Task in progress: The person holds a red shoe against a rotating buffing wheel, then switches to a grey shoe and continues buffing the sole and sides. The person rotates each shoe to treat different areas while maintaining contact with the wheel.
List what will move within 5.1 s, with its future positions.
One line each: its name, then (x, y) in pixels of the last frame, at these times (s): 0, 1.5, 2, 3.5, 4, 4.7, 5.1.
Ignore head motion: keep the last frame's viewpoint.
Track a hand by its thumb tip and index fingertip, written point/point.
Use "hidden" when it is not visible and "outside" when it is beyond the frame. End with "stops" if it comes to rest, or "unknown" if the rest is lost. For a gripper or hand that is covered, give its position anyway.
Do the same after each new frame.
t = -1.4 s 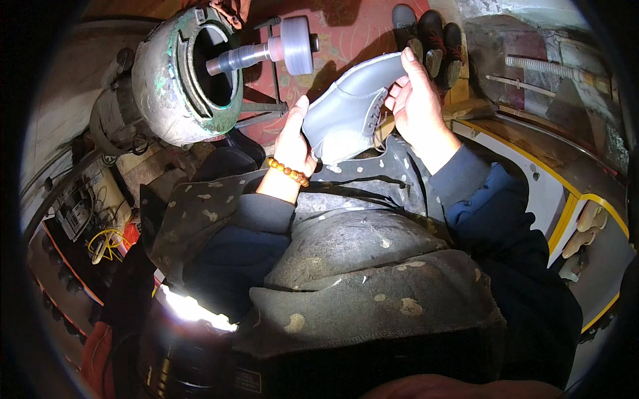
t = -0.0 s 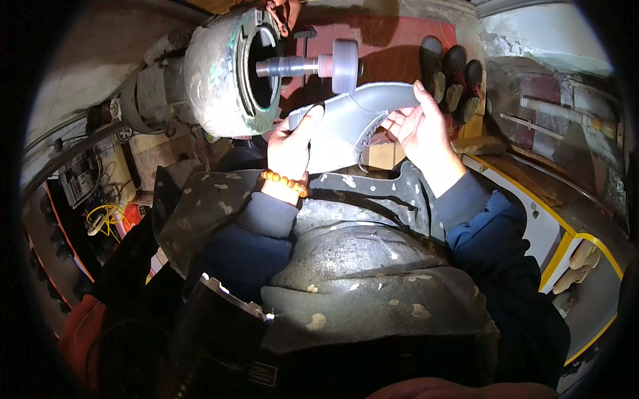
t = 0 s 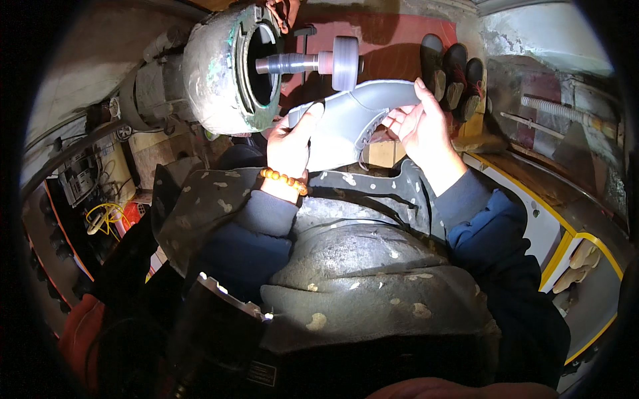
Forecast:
grey lace-up shoe: (347, 118) (346, 125) (335, 128) (429, 192) hidden hidden hidden
grey lace-up shoe: (432, 62) (432, 62) (432, 62) (432, 62) (432, 62) (445, 82) (479, 123)
left hand: (313, 109)/(318, 108) (304, 122)/(315, 118) (295, 130)/(307, 123) (319, 179)/(323, 169) (315, 179)/(319, 167) (337, 167)/(339, 155) (407, 139)/(434, 159)
right hand: (420, 79)/(392, 85) (407, 75)/(388, 79) (392, 76)/(374, 84) (416, 214)/(422, 212) (446, 117)/(450, 118) (452, 86)/(447, 92) (474, 171)/(479, 149)

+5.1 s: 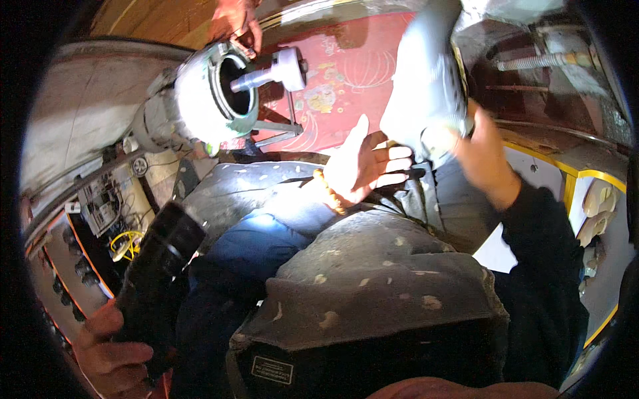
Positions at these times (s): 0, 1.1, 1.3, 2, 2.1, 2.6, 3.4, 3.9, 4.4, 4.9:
grey lace-up shoe: (427, 85) (334, 124) (328, 119) (327, 107) (327, 108) (319, 104) (308, 105) (311, 105) (298, 111) (297, 122)
left hand: (363, 117)/(400, 132) (298, 112)/(299, 94) (304, 112)/(298, 90) (296, 99)/(310, 92) (296, 100)/(309, 94) (285, 96)/(304, 92) (280, 99)/(299, 91) (286, 102)/(305, 95) (295, 117)/(298, 98) (315, 127)/(297, 97)
right hand: (436, 130)/(439, 110) (319, 132)/(316, 105) (311, 143)/(328, 85) (309, 118)/(311, 114) (308, 114)/(306, 104) (309, 121)/(310, 114) (302, 122)/(302, 115) (306, 122)/(303, 112) (290, 129)/(306, 93) (294, 147)/(308, 94)

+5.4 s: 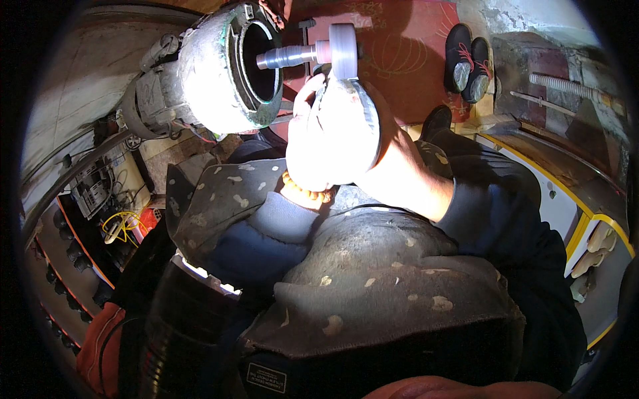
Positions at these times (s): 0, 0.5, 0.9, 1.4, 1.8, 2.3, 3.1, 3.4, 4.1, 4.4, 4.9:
grey lace-up shoe: (341, 128) (334, 100) (335, 98) (360, 124) (363, 142) (364, 115) (364, 107) (350, 99) (346, 98) (336, 101) (339, 99)
left hand: (359, 131)/(334, 85) (340, 119)/(339, 90) (331, 102)/(332, 80) (320, 109)/(357, 108) (299, 90)/(342, 88) (318, 71)/(353, 75) (324, 70)/(352, 74) (318, 57)/(347, 68) (317, 64)/(341, 67) (316, 69)/(340, 68) (320, 72)/(334, 68)
right hand: (335, 162)/(349, 97) (327, 128)/(333, 92) (334, 125)/(348, 82) (352, 139)/(389, 115) (369, 153)/(375, 124) (359, 144)/(380, 90) (351, 129)/(381, 82) (339, 113)/(366, 75) (336, 119)/(359, 84) (330, 123)/(352, 79) (331, 124)/(350, 76)

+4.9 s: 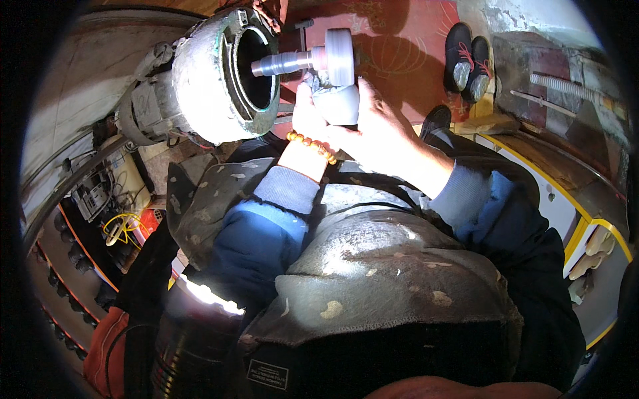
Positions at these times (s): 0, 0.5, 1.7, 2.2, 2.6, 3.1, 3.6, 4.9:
grey lace-up shoe: (336, 103) (338, 119) (347, 101) (381, 134) (404, 126) (402, 108) (399, 105) (389, 101)
left hand: (316, 76)/(331, 70) (354, 110)/(342, 82) (308, 72)/(336, 69) (316, 100)/(341, 101) (353, 110)/(349, 97) (368, 96)/(352, 81) (354, 98)/(343, 83) (323, 108)/(320, 93)
right hand: (328, 130)/(347, 80) (326, 162)/(362, 87) (336, 128)/(363, 76) (396, 138)/(395, 107) (448, 105)/(436, 102) (449, 89)/(435, 84) (440, 86)/(429, 86) (419, 76)/(423, 65)

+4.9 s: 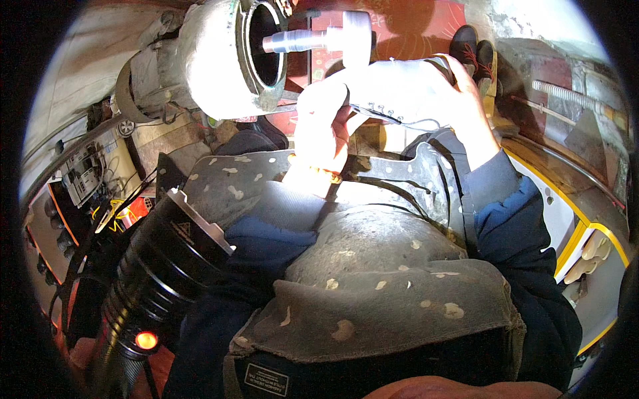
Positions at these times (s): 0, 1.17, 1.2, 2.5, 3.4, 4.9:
grey lace-up shoe: (394, 92) (385, 90) (385, 90) (382, 99) (366, 93) (357, 97)
left hand: (327, 93)/(325, 79) (334, 103)/(337, 85) (331, 104)/(337, 85) (298, 96)/(335, 85) (307, 73)/(342, 67) (312, 83)/(333, 78)
right hand: (426, 69)/(430, 59) (411, 64)/(417, 50) (411, 65)/(416, 50) (405, 83)/(412, 64) (400, 75)/(402, 64) (380, 90)/(396, 67)

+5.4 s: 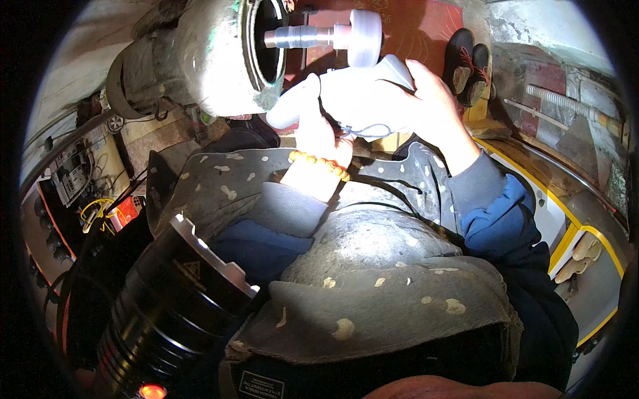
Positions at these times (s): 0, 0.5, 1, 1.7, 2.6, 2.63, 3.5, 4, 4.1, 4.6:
grey lace-up shoe: (354, 96) (353, 104) (352, 97) (350, 100) (354, 95) (352, 95) (372, 90) (359, 92) (355, 93) (367, 97)
left hand: (308, 79)/(329, 75) (310, 89)/(332, 84) (322, 67)/(340, 68) (312, 76)/(342, 72) (314, 80)/(353, 76) (314, 80)/(352, 75) (338, 50)/(370, 56) (353, 78)/(360, 66) (352, 85)/(355, 72) (343, 84)/(373, 76)
right hand: (380, 89)/(392, 71) (363, 111)/(387, 76) (376, 93)/(373, 76) (362, 103)/(375, 83) (354, 105)/(378, 79) (353, 106)/(377, 79) (361, 118)/(395, 61) (357, 121)/(386, 65) (353, 121)/(382, 61) (358, 127)/(393, 69)

